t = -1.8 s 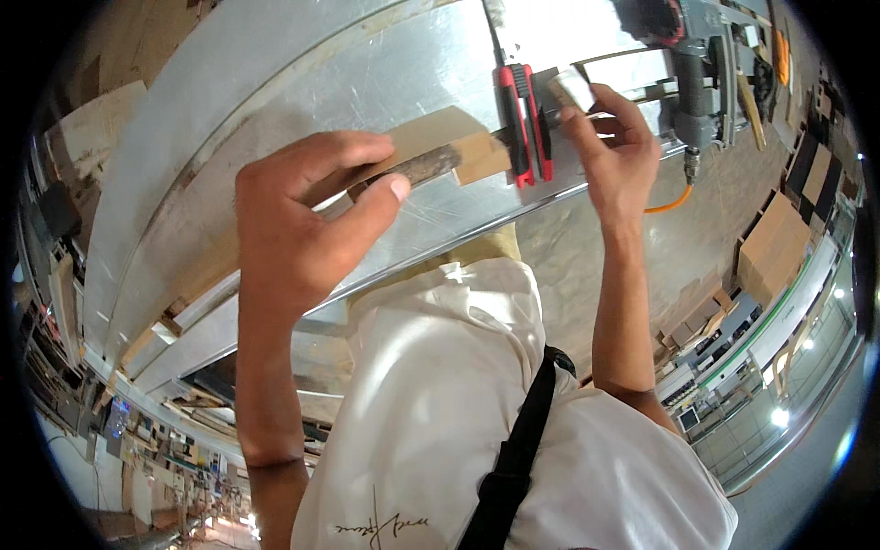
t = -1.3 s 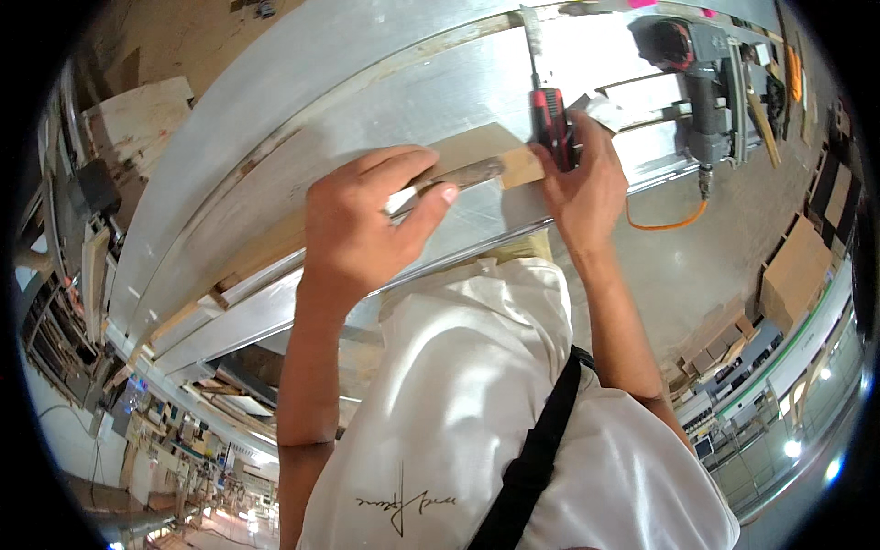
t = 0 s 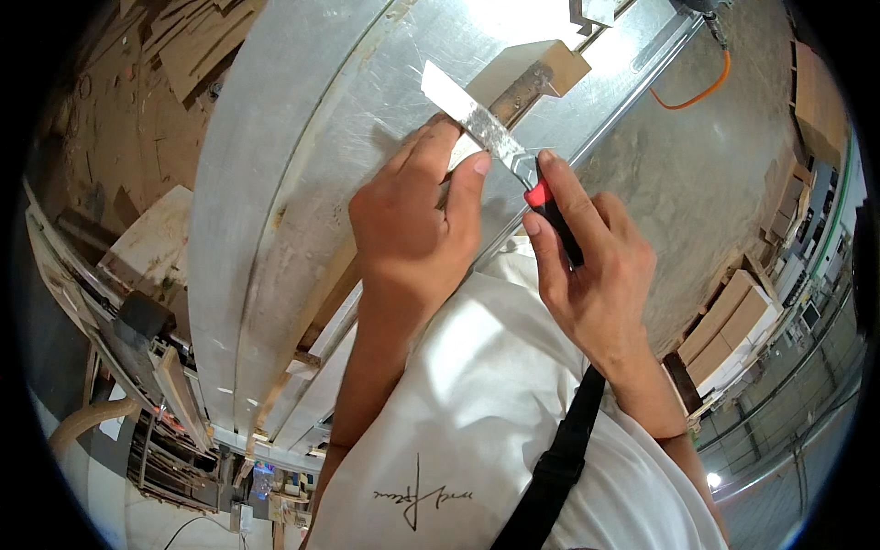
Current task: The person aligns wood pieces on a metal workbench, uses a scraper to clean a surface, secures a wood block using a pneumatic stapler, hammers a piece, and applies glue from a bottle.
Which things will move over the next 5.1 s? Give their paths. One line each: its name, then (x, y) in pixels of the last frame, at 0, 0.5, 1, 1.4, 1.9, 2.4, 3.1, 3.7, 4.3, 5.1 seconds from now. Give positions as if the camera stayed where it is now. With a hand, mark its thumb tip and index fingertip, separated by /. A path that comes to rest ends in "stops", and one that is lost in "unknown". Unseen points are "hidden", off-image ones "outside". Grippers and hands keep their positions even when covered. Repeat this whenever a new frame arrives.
red and black utility knife: (529, 179) (535, 163) (535, 152) (529, 175) (526, 177) (525, 171) (532, 161) (535, 177) (566, 128) (626, 93)
left hand: (481, 156)/(457, 135) (475, 150)/(455, 117) (474, 138)/(456, 110) (477, 147)/(461, 115) (476, 148)/(461, 119) (477, 151)/(461, 121) (477, 147)/(461, 117) (478, 147)/(459, 115) stops
right hand: (530, 222)/(541, 156) (534, 205)/(547, 140) (533, 187)/(549, 125) (528, 210)/(543, 153) (527, 205)/(542, 145) (523, 209)/(539, 149) (526, 196)/(540, 137) (529, 204)/(547, 146) (551, 161)/(569, 106) (616, 119)/(637, 78)

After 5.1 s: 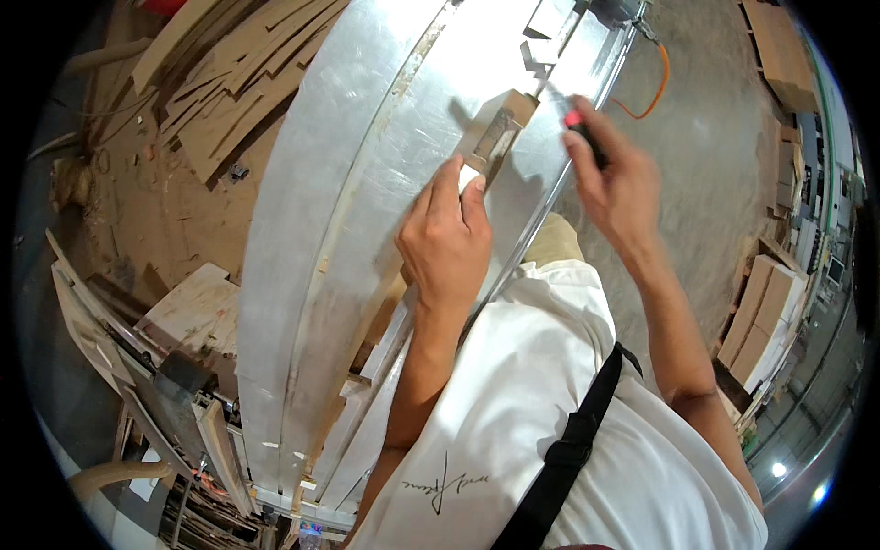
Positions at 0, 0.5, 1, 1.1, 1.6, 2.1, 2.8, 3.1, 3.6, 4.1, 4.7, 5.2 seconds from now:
red and black utility knife: (571, 117) (633, 141) (539, 136) (531, 133) (525, 135) (518, 145) (506, 169) (515, 165) (514, 175) (510, 172) (521, 226) (519, 219)
left hand: (473, 179)/(458, 157) (467, 185)/(505, 127) (449, 237)/(436, 191) (453, 236)/(431, 200) (452, 238)/(427, 203) (452, 234)/(426, 200) (447, 227)/(431, 201) (447, 229)/(431, 202) (447, 230)/(435, 202) (448, 230)/(433, 200) (450, 244)/(428, 207) (452, 240)/(426, 214)
right hand: (568, 138)/(578, 103) (630, 138)/(617, 116) (530, 125)/(539, 159) (520, 124)/(534, 158) (512, 138)/(530, 175) (506, 140)/(525, 173) (502, 153)/(520, 188) (508, 151)/(527, 188) (504, 169)/(520, 199) (501, 165)/(518, 195) (479, 253)/(510, 160) (477, 271)/(489, 153)

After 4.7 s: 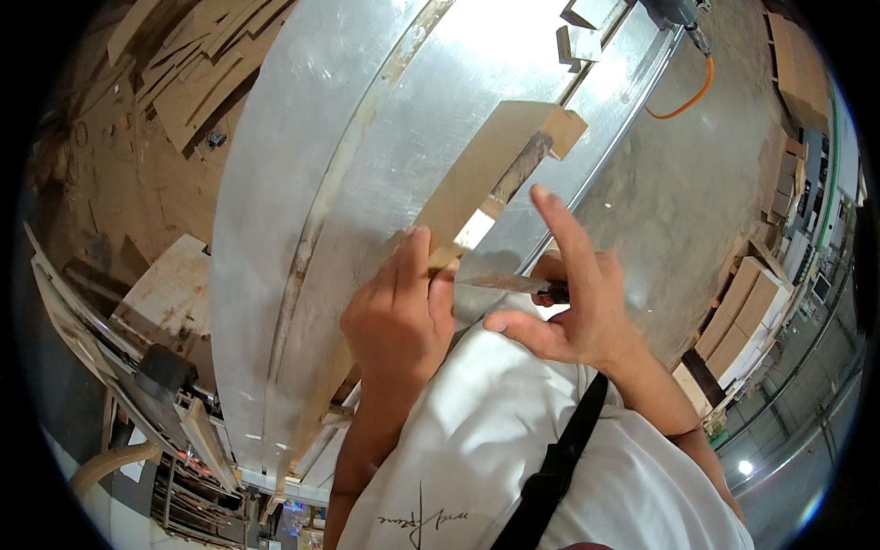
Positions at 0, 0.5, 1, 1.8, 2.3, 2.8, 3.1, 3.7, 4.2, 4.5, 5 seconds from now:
red and black utility knife: (539, 289) (536, 275) (536, 284) (543, 193) (531, 215) (544, 197) (540, 202) (644, 93) (534, 41) stops
small white-faced wood block: (582, 44) (582, 44) (582, 44) (582, 44) (582, 44) (582, 44) (582, 44) (582, 44) (577, 36) (586, 42) (566, 144)
left hand: (445, 276)/(420, 232) (447, 274)/(417, 240) (449, 273)/(416, 238) (444, 274)/(416, 233) (439, 265)/(423, 228) (441, 260)/(425, 228) (437, 259)/(423, 231) (481, 226)/(494, 157) (467, 200)/(475, 185) (477, 197)/(438, 174) (525, 205)/(449, 160)
right hand: (484, 317)/(534, 194) (479, 336)/(506, 180) (486, 338)/(514, 185) (523, 186)/(545, 221) (519, 208)/(539, 236) (532, 187)/(544, 207) (532, 186)/(542, 205) (628, 67)/(620, 87) (593, 46)/(567, 6) (600, 62)/(576, 19) (591, 141)/(525, 43)

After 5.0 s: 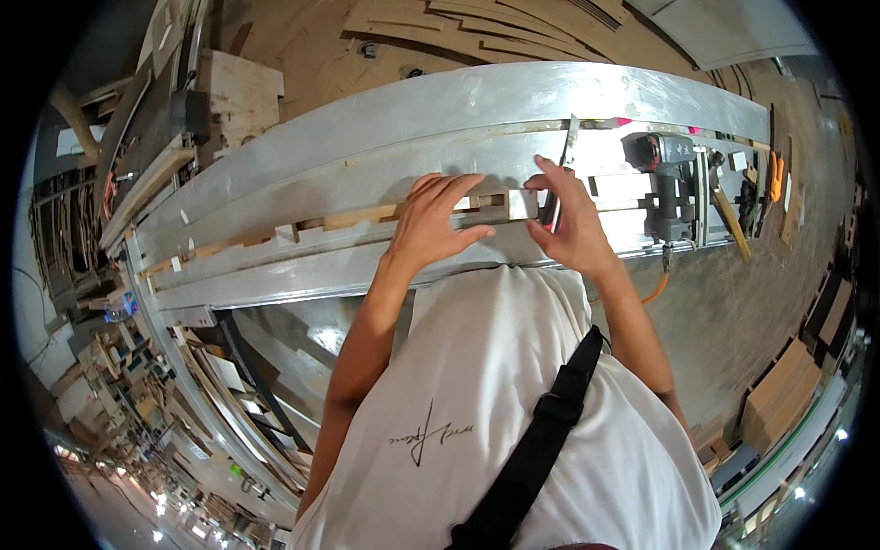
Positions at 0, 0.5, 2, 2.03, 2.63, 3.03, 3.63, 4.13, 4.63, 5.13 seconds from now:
long notched wooden board: (355, 216) (355, 219) (371, 225) (371, 225) (368, 224) (369, 225) (374, 223) stops
small white-faced wood block: (521, 205) (496, 211) (500, 219) stops
grey pneumatic stapler: (670, 179) (670, 179) (670, 179) (670, 179) (670, 178) (682, 180) (601, 319) (568, 300) (560, 281) (564, 284)
left hand: (485, 227)/(477, 178) (489, 229)/(485, 196) stops
right hand: (535, 223)/(537, 158) (514, 229)/(499, 182) (518, 237)/(510, 191) (518, 237)/(509, 192) (671, 198)/(698, 181) (671, 206)/(696, 181) (589, 347)/(607, 316) (561, 345)/(594, 291) (547, 324)/(586, 278) (553, 322)/(587, 282)

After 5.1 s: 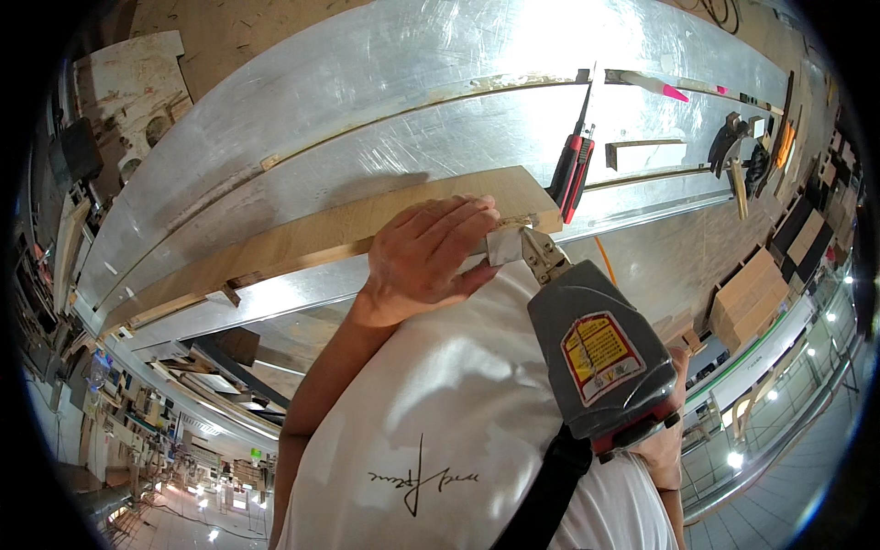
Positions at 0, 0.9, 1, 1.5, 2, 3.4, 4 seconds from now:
long notched wooden board: (327, 234) (331, 232) (330, 232) (330, 233) (330, 234) (321, 238) (311, 243)
grey pneumatic stapler: (600, 351) (598, 355) (599, 353) (599, 353) (599, 354) (592, 349) (595, 369)
right hand: (590, 410)/(617, 324) (585, 407)/(611, 324) (585, 410)/(612, 323) (582, 414)/(609, 321) (583, 424)/(615, 332) (576, 416)/(614, 328) (568, 421)/(600, 330)

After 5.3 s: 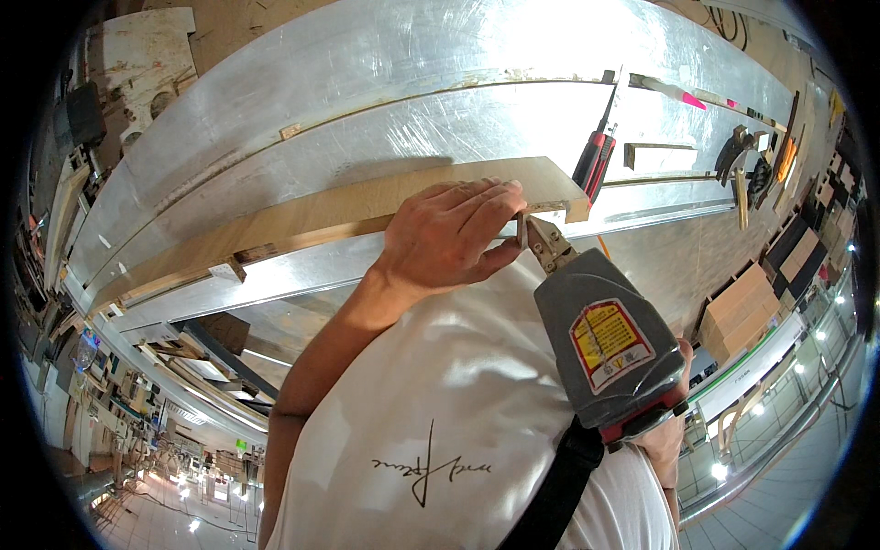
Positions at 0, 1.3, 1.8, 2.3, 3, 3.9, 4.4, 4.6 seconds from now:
long notched wooden board: (337, 213) (339, 213) (340, 215) (342, 212) (345, 212) (332, 218) (324, 223) (321, 223)
grey pneumatic stapler: (608, 338) (611, 337) (618, 333) (615, 334) (622, 336) (630, 320) (626, 302) (640, 289)
left hand: (519, 241)/(525, 193) (513, 242)/(521, 202) (512, 241)/(520, 202) (510, 240)/(520, 200) (509, 239)/(519, 201) (508, 234)/(521, 194) (515, 235)/(523, 189) (507, 227)/(509, 190)
right hand: (593, 411)/(621, 315) (596, 406)/(625, 315) (594, 407)/(632, 316) (603, 400)/(631, 310) (600, 404)/(625, 318) (602, 394)/(629, 339) (604, 380)/(629, 322) (608, 379)/(640, 314)

